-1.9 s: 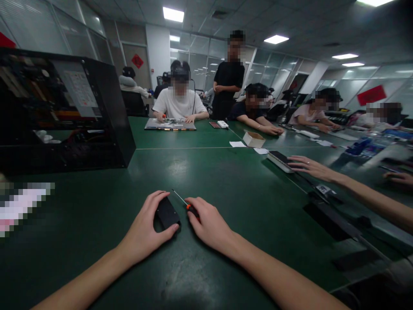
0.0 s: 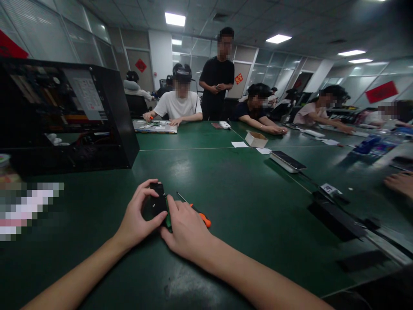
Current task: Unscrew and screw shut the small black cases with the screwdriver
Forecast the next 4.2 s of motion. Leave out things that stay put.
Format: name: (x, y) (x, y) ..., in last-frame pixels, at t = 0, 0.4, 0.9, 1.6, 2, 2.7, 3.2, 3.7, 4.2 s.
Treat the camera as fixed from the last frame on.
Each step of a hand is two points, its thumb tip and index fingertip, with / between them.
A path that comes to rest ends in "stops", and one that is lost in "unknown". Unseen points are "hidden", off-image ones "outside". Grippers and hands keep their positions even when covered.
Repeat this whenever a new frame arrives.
black case base with green circuit board: (168, 220) (217, 182) (288, 181) (287, 187) stops
black case lid: (157, 201) (158, 199) (170, 208) (179, 212) (253, 193) (270, 176) (290, 179) stops
left hand: (164, 208)/(158, 199) (164, 207)/(156, 200) (177, 226)/(165, 187) (181, 234)/(172, 195) (180, 232)/(180, 199) (177, 227)/(183, 204) (177, 225)/(183, 205) (177, 226)/(185, 208) (176, 227)/(186, 210)
right hand: (161, 228)/(166, 197) (220, 189)/(220, 172) (286, 180)/(291, 175) (180, 202)/(171, 197) (254, 180)/(250, 180) (271, 180)/(270, 174) (293, 181)/(293, 177) (294, 179)/(291, 177) (286, 175)/(288, 179)

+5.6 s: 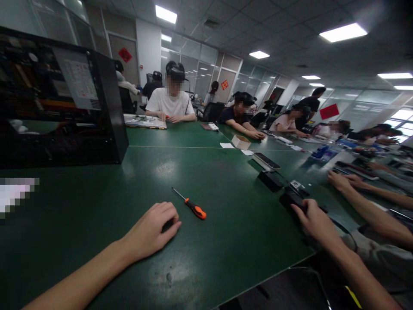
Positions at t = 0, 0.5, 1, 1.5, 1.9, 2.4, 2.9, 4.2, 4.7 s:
small closed black case: (294, 204) (178, 203) (173, 208) (173, 208) (174, 209) (176, 209) (175, 209) (175, 212) (177, 213)
left hand: (178, 222)/(176, 227) (177, 212)/(177, 193) (175, 210)/(169, 190) (179, 223)/(171, 190) (178, 224)/(172, 193) (179, 222)/(174, 194) (178, 224)/(175, 194) (174, 215)/(175, 193) (177, 217)/(177, 194)
right hand: (290, 204)/(300, 205) (182, 214)/(183, 210) (195, 209)/(192, 198) (182, 214)/(181, 210) (180, 217)/(182, 210) (180, 219)/(176, 205) (180, 217)/(175, 202) stops

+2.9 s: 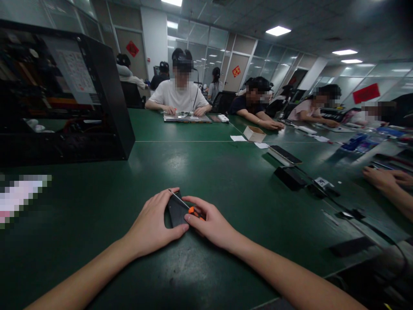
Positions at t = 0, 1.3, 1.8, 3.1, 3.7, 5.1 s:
orange and black screwdriver: (192, 211) (191, 208) (191, 208) (193, 184) (193, 184) (199, 196)
left hand: (183, 224)/(179, 192) (179, 214)/(180, 191) (181, 217)/(182, 193) (185, 227)/(183, 194) stops
right hand: (184, 218)/(180, 200) (183, 216)/(178, 201) (184, 215)/(177, 201) (183, 187)/(187, 181) (183, 184)/(186, 180) (199, 200)/(182, 191)

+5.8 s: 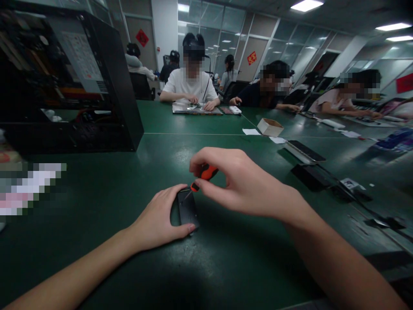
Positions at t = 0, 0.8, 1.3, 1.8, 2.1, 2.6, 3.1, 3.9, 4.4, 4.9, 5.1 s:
orange and black screwdriver: (200, 181) (193, 184) (193, 190) (191, 192) (190, 193) (190, 193) (191, 194) (198, 194) (228, 216) (220, 214) (206, 217)
small closed black case: (188, 210) (187, 210) (187, 211) (187, 211) (188, 212) (188, 212) (187, 211) (188, 212) (179, 216) stops
left hand: (191, 225)/(187, 185) (191, 225)/(188, 187) (192, 225)/(189, 189) (191, 225)/(190, 192) (192, 225)/(190, 192) (191, 225)/(191, 192) (192, 225)/(190, 191) (191, 238)/(193, 188) (190, 234)/(188, 207) (191, 231)/(189, 208) (190, 230)/(190, 208)
right hand: (201, 184)/(192, 179) (195, 188)/(179, 181) (191, 189)/(183, 190) (197, 195)/(176, 194) (198, 196)/(175, 197) (191, 196)/(181, 196) (194, 196)/(178, 196) (200, 198)/(198, 200) (234, 221)/(230, 227) (227, 219)/(220, 225) (221, 220)/(222, 228)

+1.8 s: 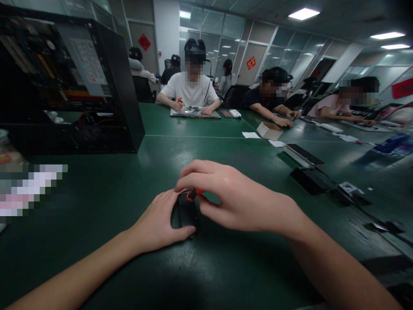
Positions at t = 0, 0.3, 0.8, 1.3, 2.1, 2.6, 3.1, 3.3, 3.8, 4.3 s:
orange and black screwdriver: (193, 194) (192, 195) (191, 195) (193, 196) (199, 196) (229, 218) (221, 217) (207, 219) (207, 228) (203, 216)
small closed black case: (188, 214) (188, 214) (189, 214) (188, 213) (188, 215) (180, 218) stops
left hand: (192, 227)/(191, 194) (192, 227)/(191, 195) (192, 227)/(192, 195) (192, 228)/(191, 194) (192, 241)/(194, 191) (190, 237)/(188, 209) (191, 234)/(189, 210) (191, 232)/(191, 210) (193, 233)/(189, 211) (194, 237)/(191, 210)
right hand: (198, 197)/(178, 196) (199, 199)/(177, 199) (193, 198)/(183, 198) (196, 198)/(180, 198) (202, 200)/(200, 202) (235, 223)/(230, 230) (228, 222)/(221, 227) (222, 222)/(223, 231) (224, 244)/(220, 244) (221, 217)/(222, 223)

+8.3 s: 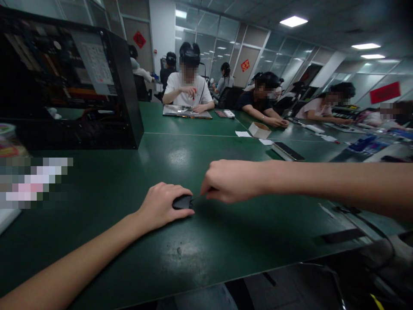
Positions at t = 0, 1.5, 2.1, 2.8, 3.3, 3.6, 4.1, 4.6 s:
orange and black screwdriver: (200, 196) (208, 180) (209, 184) (209, 181) (200, 192) (208, 188) (235, 215) (228, 216)
small closed black case: (181, 202) (186, 193) (189, 190) (189, 190) (192, 213) stops
left hand: (193, 212)/(191, 196) (181, 210)/(189, 180) (180, 197)/(182, 183) (184, 205)/(184, 188) (189, 220)/(200, 200) (196, 225)/(201, 203) (201, 222)/(203, 206) (202, 225)/(202, 207)
right hand: (212, 196)/(205, 199) (202, 185)/(200, 180) (200, 200)/(198, 185) (201, 188)/(199, 177) (194, 196)/(188, 193) (207, 192)/(198, 188) (246, 221)/(233, 218) (240, 225)/(228, 219)

